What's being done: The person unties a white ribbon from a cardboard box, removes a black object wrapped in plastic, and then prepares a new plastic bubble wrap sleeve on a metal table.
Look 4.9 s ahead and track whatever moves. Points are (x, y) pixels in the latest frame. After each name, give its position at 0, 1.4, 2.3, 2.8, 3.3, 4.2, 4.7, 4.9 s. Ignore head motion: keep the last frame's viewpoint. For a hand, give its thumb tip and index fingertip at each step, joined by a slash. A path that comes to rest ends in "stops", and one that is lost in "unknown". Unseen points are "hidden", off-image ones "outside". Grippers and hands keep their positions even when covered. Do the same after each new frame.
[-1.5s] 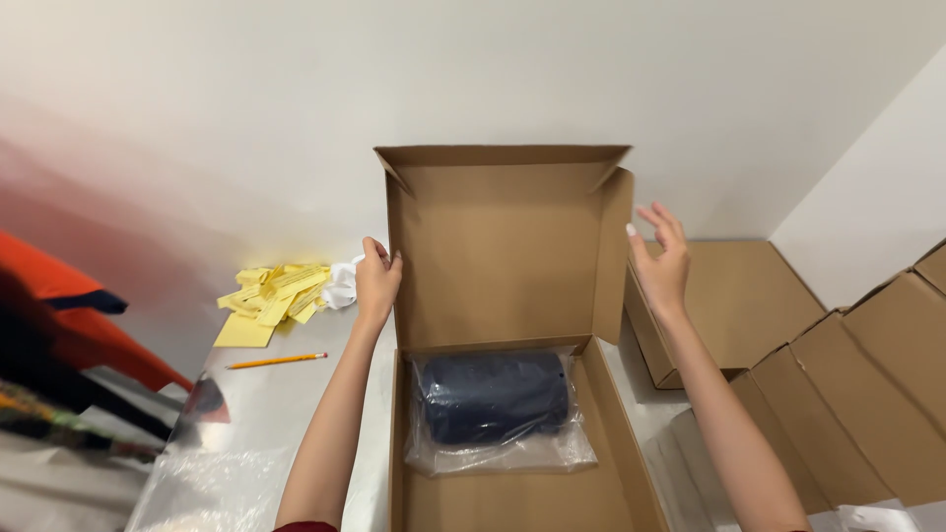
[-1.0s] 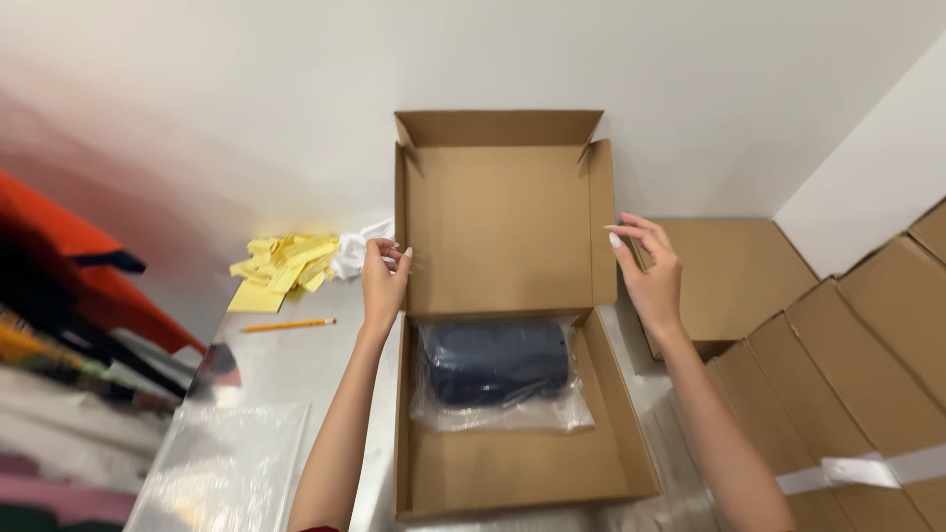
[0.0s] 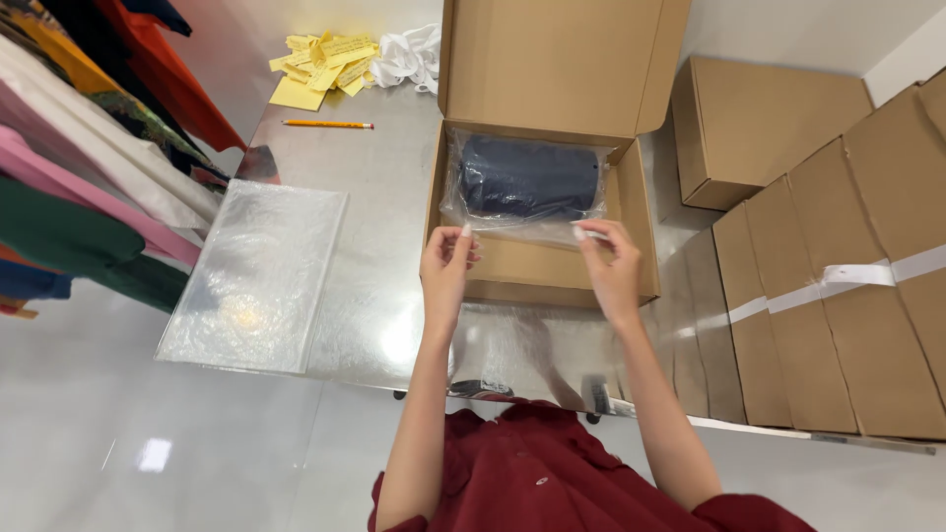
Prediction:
brown cardboard mailer box: (544, 140) (544, 140) (544, 140) (544, 140) (544, 140) (542, 139) (547, 167) (551, 160)
rolled navy garment: (529, 179) (521, 180) (696, 209) (697, 280) (711, 268) stops
clear plastic zip bag: (528, 189) (519, 191) (692, 201) (699, 279) (730, 278) stops
left hand: (469, 229)/(471, 237) (422, 189)/(432, 200) (542, 182)/(543, 193) (521, 183)/(526, 194) (450, 130)/(459, 143) (446, 107)/(438, 130) (443, 130)/(424, 156) (443, 101)/(420, 98)
right hand: (579, 235)/(576, 226) (519, 213)/(514, 206) (754, 191)/(753, 185) (736, 238)/(737, 232) (639, 206)/(658, 180) (625, 233)/(639, 226) (679, 170)/(734, 148) (746, 139)/(764, 135)

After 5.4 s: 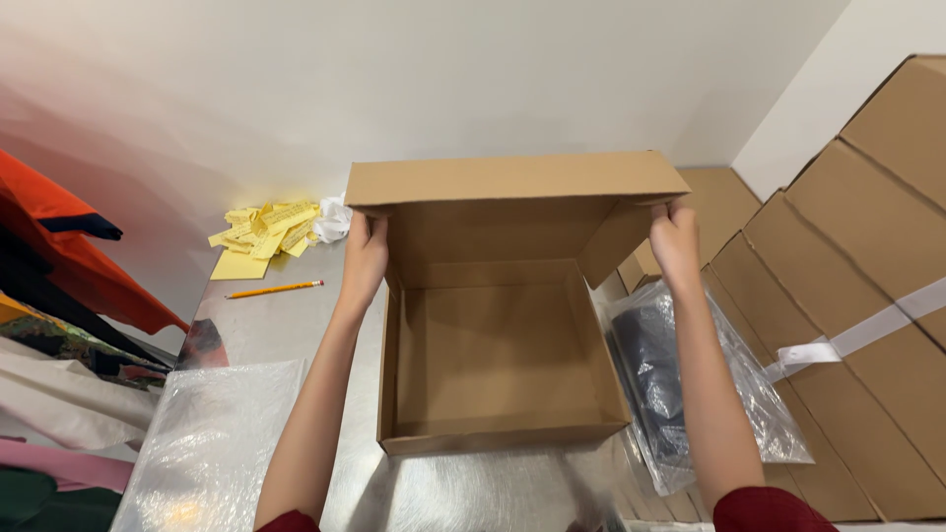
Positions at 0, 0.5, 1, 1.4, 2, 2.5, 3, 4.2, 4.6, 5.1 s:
left hand: (383, 213)/(368, 179) (378, 167)/(365, 145) (391, 272)/(365, 234) (425, 374)/(370, 307) (392, 386)/(399, 348) (400, 384)/(395, 348) (396, 394)/(392, 348) (402, 403)/(393, 351) (422, 396)/(397, 350) (418, 383)/(398, 342)
right hand: (659, 202)/(649, 203) (635, 171)/(632, 166) (612, 276)/(616, 260) (606, 365)/(617, 305) (606, 378)/(595, 342) (598, 378)/(596, 343) (605, 386)/(596, 342) (606, 390)/(599, 342) (589, 356)/(594, 327) (563, 364)/(577, 329)

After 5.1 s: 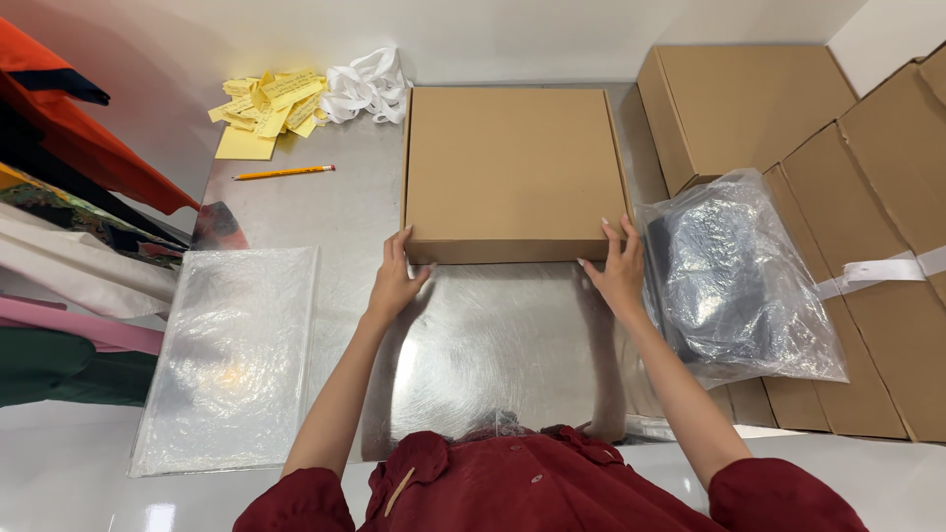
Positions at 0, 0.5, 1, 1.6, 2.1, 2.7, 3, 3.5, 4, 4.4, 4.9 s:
brown cardboard mailer box: (513, 173) (527, 176) (571, 95) (692, 66) (774, 56) (765, 71) stops
rolled navy garment: (715, 281) (715, 281) (715, 281) (715, 281) (715, 281) (715, 281) (704, 267) (602, 268) (404, 284) stops
clear plastic zip bag: (736, 284) (736, 284) (736, 284) (736, 284) (736, 284) (736, 284) (717, 271) (594, 244) (410, 268) (423, 268) (452, 272)
left hand: (431, 268)/(411, 225) (441, 206)/(424, 244) (490, 158)/(484, 183) (631, 109)/(601, 138) (733, 92)/(679, 130) (669, 99)/(661, 119) (590, 120)/(603, 130) (451, 241)/(473, 238) (348, 255)/(360, 268) (377, 250)/(354, 245) (462, 232)/(463, 222)
right hand: (584, 259)/(604, 223) (617, 249)/(642, 230) (662, 232)/(672, 222) (734, 189)/(742, 178) (749, 164)/(751, 156) (753, 202)/(768, 186) (736, 244)/(765, 218) (616, 220)/(625, 205) (458, 222)/(462, 212) (521, 229)/(523, 221) (535, 216)/(527, 209)

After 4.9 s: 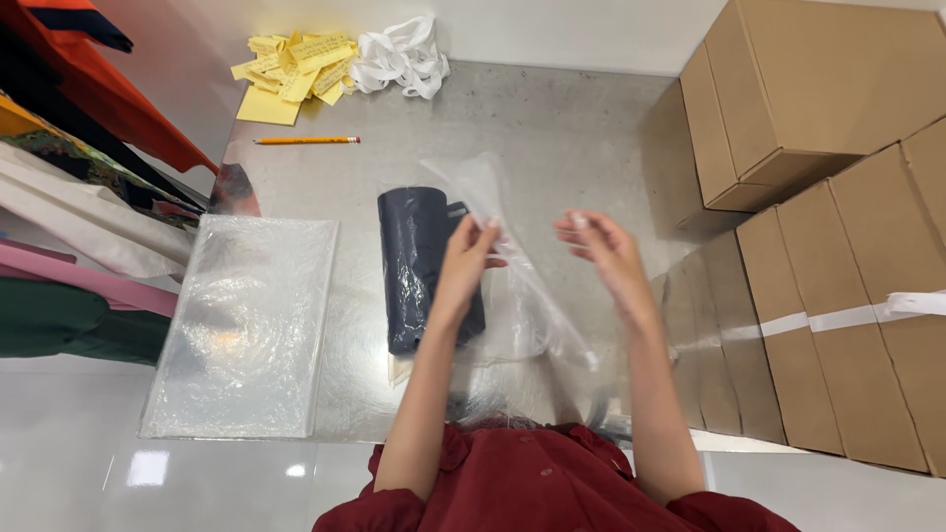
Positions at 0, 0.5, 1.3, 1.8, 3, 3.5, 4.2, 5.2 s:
clear plastic zip bag: (480, 269) (513, 266) (516, 251) (507, 268) (500, 244) (510, 262) (523, 255) (534, 262)
left hand: (494, 227)/(495, 217) (523, 233)/(541, 227) (593, 283)/(604, 266) (597, 279)/(600, 287) (530, 275)/(534, 290) (563, 239)/(550, 256) (459, 233)/(459, 253) (393, 246)/(378, 258)
right hand: (577, 220)/(566, 211) (551, 243)/(554, 212) (602, 235)/(617, 247) (605, 281)/(614, 295) (619, 167)/(611, 188) (567, 248)/(576, 258) (639, 242)/(664, 231) (486, 257)/(491, 253)

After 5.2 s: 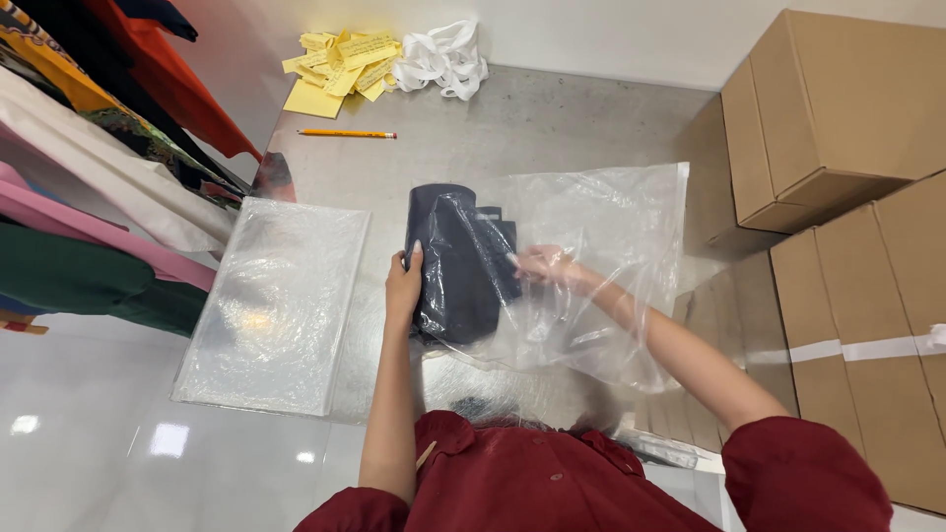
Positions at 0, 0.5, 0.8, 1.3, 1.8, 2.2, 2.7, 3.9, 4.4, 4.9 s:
rolled navy garment: (455, 263) (454, 265) (466, 264) (491, 258) (540, 233) (610, 228) (658, 247) (714, 238) (600, 264) (560, 267)
clear plastic zip bag: (559, 269) (562, 277) (564, 277) (584, 280) (575, 244) (561, 245) (539, 237) (494, 250) (451, 254) (451, 254)
left hand: (421, 241)/(405, 254) (409, 252)/(410, 267) (420, 252)/(421, 264) (435, 242)/(442, 255) (415, 215)/(423, 227) (413, 212)/(418, 226) (398, 202)/(395, 212) (447, 212)/(427, 179) (590, 234)/(575, 221) (529, 213)/(556, 230)
right hand: (511, 260)/(516, 257) (433, 252)/(494, 236) (453, 249)/(473, 249) (497, 225)/(495, 239) (552, 200)/(595, 230) (635, 196)/(606, 210) (671, 219)/(708, 233) (691, 250)/(750, 209) (598, 226)/(620, 215) (644, 210)/(654, 204)

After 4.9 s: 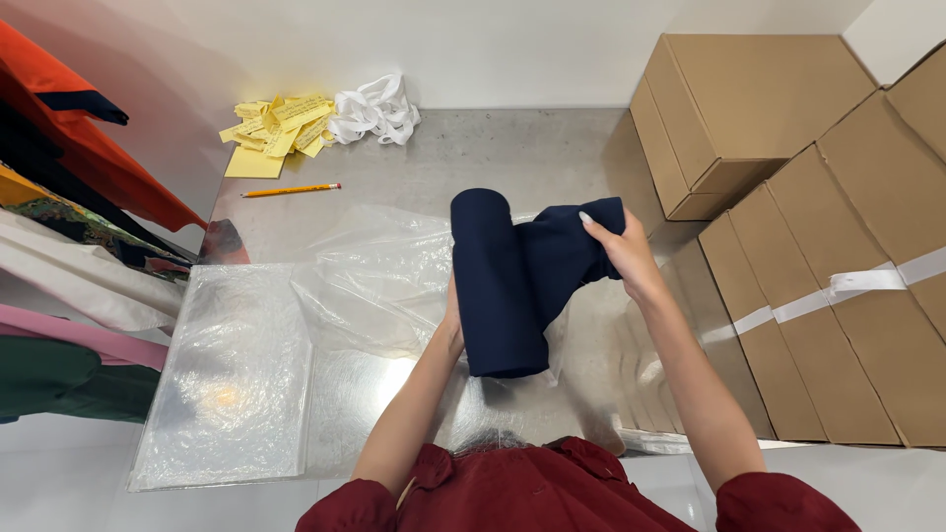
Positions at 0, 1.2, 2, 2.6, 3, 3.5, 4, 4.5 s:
rolled navy garment: (510, 281) (527, 230) (548, 232) (596, 197) (627, 152) (625, 131) stops
left hand: (476, 236)/(507, 249) (502, 209)/(533, 222) (535, 193)/(505, 220) (552, 160)/(545, 174) (541, 147)/(551, 152) (534, 140)/(547, 144) (515, 158)/(528, 160) (464, 208)/(480, 205)
right hand: (578, 217)/(587, 211) (632, 237)/(563, 227) (528, 242)/(564, 189) (594, 211)/(577, 163) (614, 167)/(597, 130) (573, 148)/(584, 130) (619, 144)/(617, 138) (637, 217)/(636, 204)

